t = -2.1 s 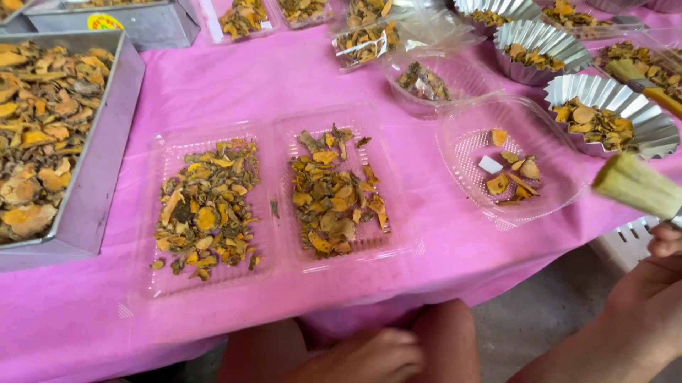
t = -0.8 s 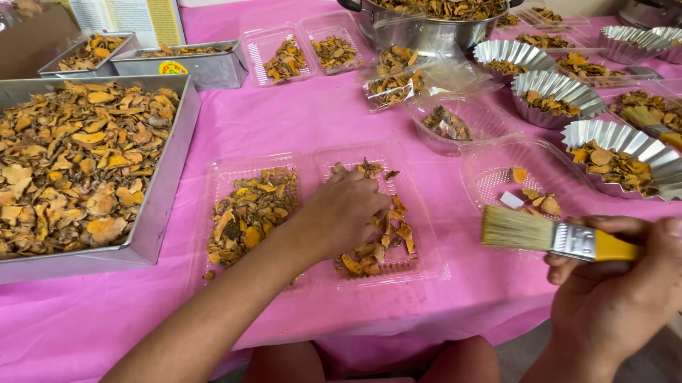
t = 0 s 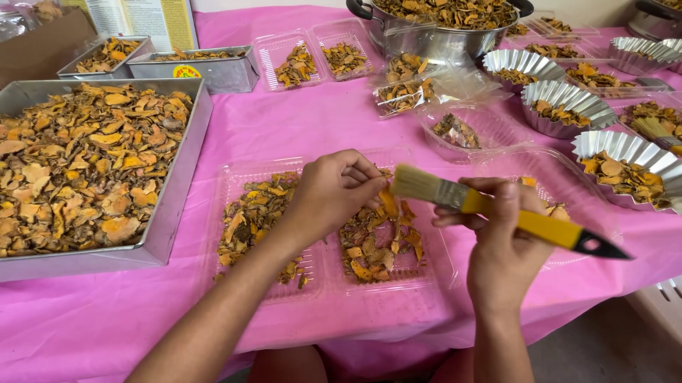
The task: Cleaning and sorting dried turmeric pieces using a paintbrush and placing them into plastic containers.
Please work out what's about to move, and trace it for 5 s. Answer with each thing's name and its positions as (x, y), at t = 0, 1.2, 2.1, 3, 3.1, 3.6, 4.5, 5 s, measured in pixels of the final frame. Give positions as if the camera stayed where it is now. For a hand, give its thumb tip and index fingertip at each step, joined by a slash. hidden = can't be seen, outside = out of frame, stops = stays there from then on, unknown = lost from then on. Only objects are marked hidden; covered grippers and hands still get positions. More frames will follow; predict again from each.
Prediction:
yellow-handled paintbrush: (501, 213) (498, 230) (516, 198) (622, 242) (665, 253) (599, 247) (544, 237) (482, 208)
long orange turmeric slice: (388, 202) (378, 198) (382, 199) (498, 169) (545, 169) (533, 204) (533, 204) hidden
orange turmeric slice: hidden hidden hidden hidden hidden hidden (359, 179) (384, 179)
left hand: (383, 183)/(380, 184) (379, 168)/(379, 170) (383, 179)/(396, 165) (483, 146)/(494, 140) (528, 145)/(538, 147) (380, 191)/(373, 176) (356, 176)/(369, 173) (375, 183)/(378, 183)
right hand: (504, 187)/(474, 194) (470, 200)/(444, 198) (528, 175)/(490, 192) (663, 229)/(609, 226) outside/(663, 241) (662, 239)/(602, 232) (603, 218)/(536, 226) (499, 180)/(458, 192)

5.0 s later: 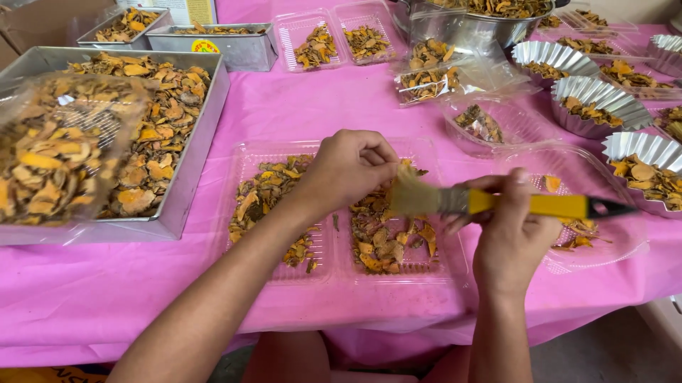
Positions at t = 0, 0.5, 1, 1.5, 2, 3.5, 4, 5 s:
yellow-handled paintbrush: (507, 203) (513, 208) (519, 206) (529, 198) (537, 206) (637, 250) (525, 213) (535, 200)
orange turmeric slice: (404, 167) (403, 167) (405, 159) (422, 158) (427, 167) hidden hidden hidden
thin pointed turmeric sliver: hidden hidden hidden hidden hidden (391, 161) (397, 167) (415, 169)
left hand: (395, 170)/(398, 171) (399, 174)/(403, 173) (399, 165)/(400, 162) (411, 171)/(414, 169) (416, 180)/(418, 176) (368, 183)/(375, 188) (391, 172)/(394, 175) (402, 182)/(415, 160)
right hand: (529, 174)/(482, 185) (536, 176)/(495, 189) (532, 178)/(483, 195) (568, 175)/(518, 179) (573, 176)/(523, 183) outside/(639, 239) (549, 186)/(506, 197) (545, 171)/(501, 181)

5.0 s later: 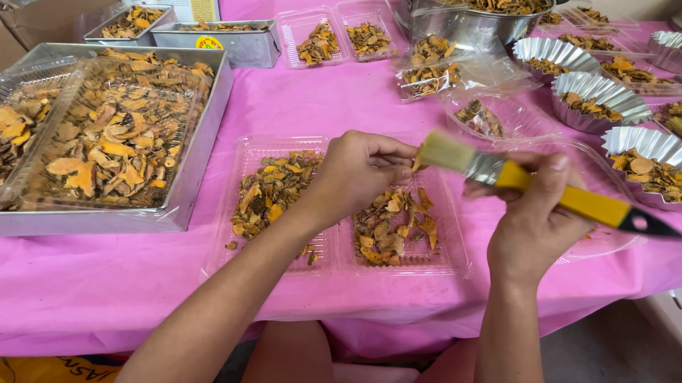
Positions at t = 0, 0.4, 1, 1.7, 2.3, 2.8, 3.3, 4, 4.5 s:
yellow-handled paintbrush: (536, 189) (543, 191) (532, 195) (539, 219) outside (638, 237) (539, 201) (507, 216) (533, 210)
thin pointed turmeric sliver: (418, 162) (418, 152) (425, 152) (447, 143) hidden hidden hidden hidden hidden
narrow brown turmeric piece: hidden hidden hidden hidden hidden (406, 159) (408, 171) (408, 174) (418, 170)
left hand: (405, 174)/(417, 153) (409, 173)/(419, 156) (416, 164)/(422, 160) (441, 154)/(445, 153) (480, 142)/(476, 155) (387, 163)/(393, 171) (402, 179)/(407, 174) (394, 182)/(406, 173) (412, 176)/(418, 164)
right hand: (545, 161)/(502, 172) (565, 163)/(513, 176) (564, 156)/(526, 183) (562, 177)/(514, 205) outside outside/(637, 223) (566, 184)/(537, 190) (528, 180)/(497, 192) (559, 183)/(524, 188)

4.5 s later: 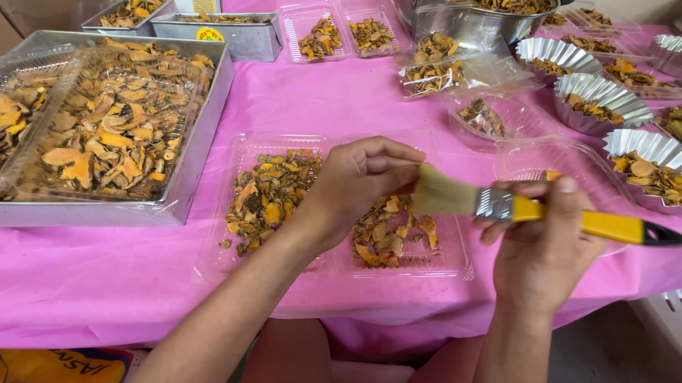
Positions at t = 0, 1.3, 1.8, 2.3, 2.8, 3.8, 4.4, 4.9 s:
yellow-handled paintbrush: (538, 212) (620, 249) (541, 208) (544, 208) (529, 210) outside (658, 254) (651, 254)
small orange turmeric chip: hidden (415, 177) (425, 172) (430, 166) (420, 168) hidden hidden hidden
left hand: (416, 175)/(423, 163) (389, 171)/(418, 172) (418, 174)/(422, 160) (419, 168)/(419, 161) (411, 175)/(409, 163) (469, 144)/(468, 166) (397, 167)/(401, 179) (412, 171)/(412, 178)
right hand: (566, 184)/(530, 189) (680, 231)/(628, 232) (575, 184)/(536, 189) (563, 189)/(525, 185) (541, 188)/(495, 184) outside/(668, 293) (681, 272)/(641, 267) (655, 273)/(620, 272)

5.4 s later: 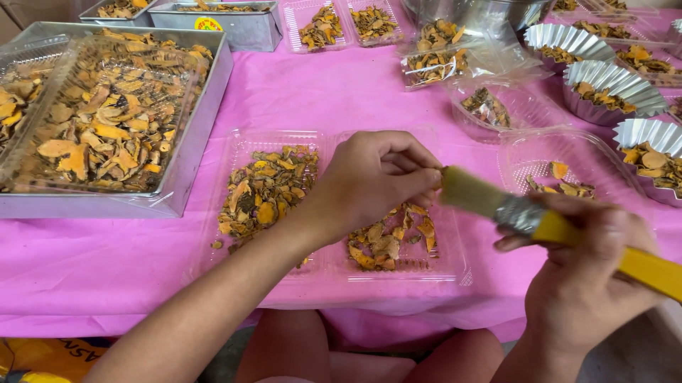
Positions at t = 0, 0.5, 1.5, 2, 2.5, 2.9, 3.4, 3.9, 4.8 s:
yellow-handled paintbrush: (561, 231) (553, 223) (550, 206) (543, 236) outside outside (654, 284) (571, 255) (545, 233)
small orange-brown turmeric flake: hidden hidden hidden hidden hidden hidden (393, 195) (420, 190) (401, 184)
left hand: (437, 176)/(437, 178) (436, 167)/(445, 165) (423, 168)/(434, 164) (429, 173)/(440, 168) (598, 151)/(618, 140) (512, 153)/(519, 170) (379, 201)/(385, 210) (417, 193)/(419, 190) (400, 188)/(406, 185)
right hand: (616, 215)/(561, 208) (610, 209)/(540, 200) (600, 180)/(529, 189) (607, 237)/(540, 211) (678, 359)/(678, 298) outside outside/(659, 264) (610, 241)/(560, 229) (582, 218)/(538, 208)

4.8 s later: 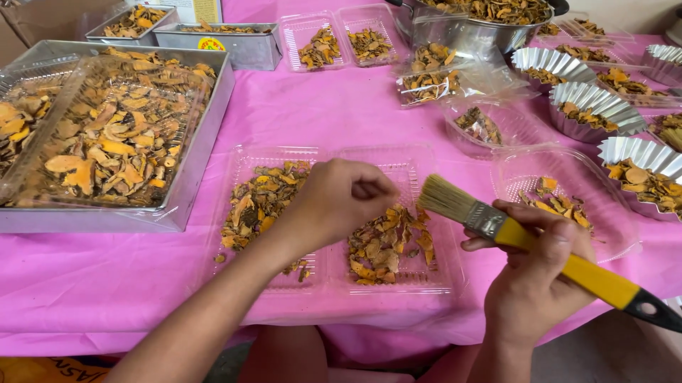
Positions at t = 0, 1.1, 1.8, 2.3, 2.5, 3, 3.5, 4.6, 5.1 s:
yellow-handled paintbrush: (533, 245) (537, 267) (517, 280) (519, 277) (524, 270) (547, 233) (545, 242) (534, 222) (530, 228)
small orange-brown turmeric flake: (396, 198) (419, 207) (413, 192) (419, 192) (421, 193) (424, 210) (426, 220) (418, 222) (421, 233)
left hand: (395, 202)/(401, 199) (413, 212)/(415, 200) (410, 193)/(413, 188) (414, 188)/(420, 188) (411, 188)/(418, 188) (417, 214)/(427, 204) (427, 226)/(428, 213) (413, 224)/(417, 227) (415, 239)/(423, 234)
right hand: (566, 230)/(526, 221) (568, 255)/(526, 242) (537, 253)/(491, 240) (565, 275)/(513, 241) (571, 264)/(525, 234) (572, 195)/(508, 208) (568, 205)/(504, 217) (556, 162)/(499, 205) (526, 175)/(480, 216)

